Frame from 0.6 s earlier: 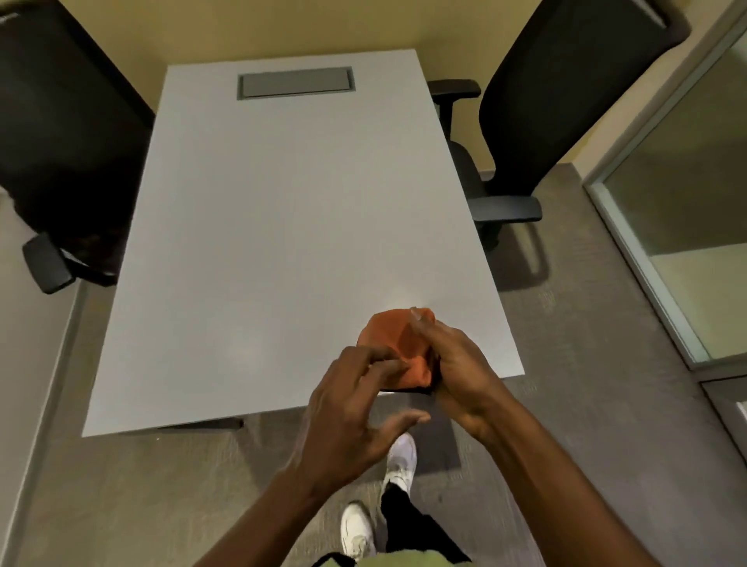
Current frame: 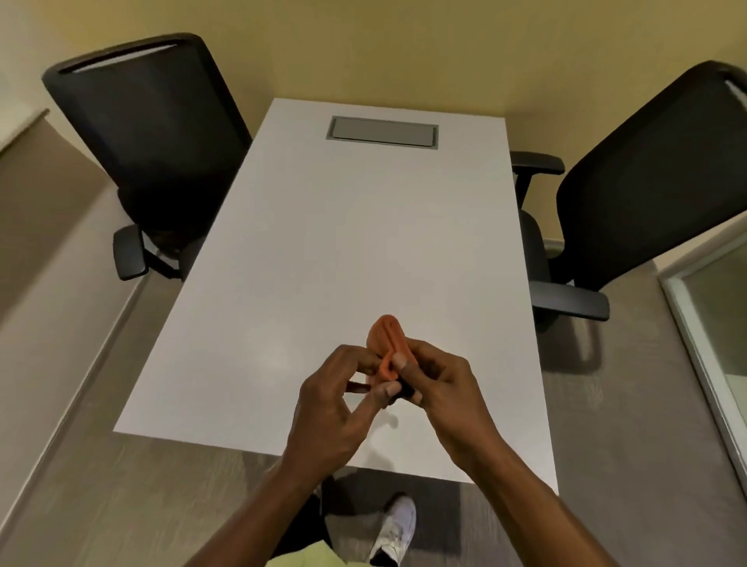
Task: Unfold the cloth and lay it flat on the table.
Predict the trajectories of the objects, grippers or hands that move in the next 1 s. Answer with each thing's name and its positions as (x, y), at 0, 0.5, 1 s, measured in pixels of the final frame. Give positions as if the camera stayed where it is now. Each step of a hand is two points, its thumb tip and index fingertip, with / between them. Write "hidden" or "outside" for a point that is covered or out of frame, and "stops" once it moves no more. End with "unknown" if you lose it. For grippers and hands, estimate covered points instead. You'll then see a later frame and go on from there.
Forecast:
orange cloth: (389, 348) (308, 283) (263, 194)
left hand: (391, 375)/(382, 360) (263, 258)/(266, 261) (221, 178)/(222, 177)
right hand: (395, 347)/(381, 336) (343, 283)/(342, 271) (299, 187)/(298, 182)

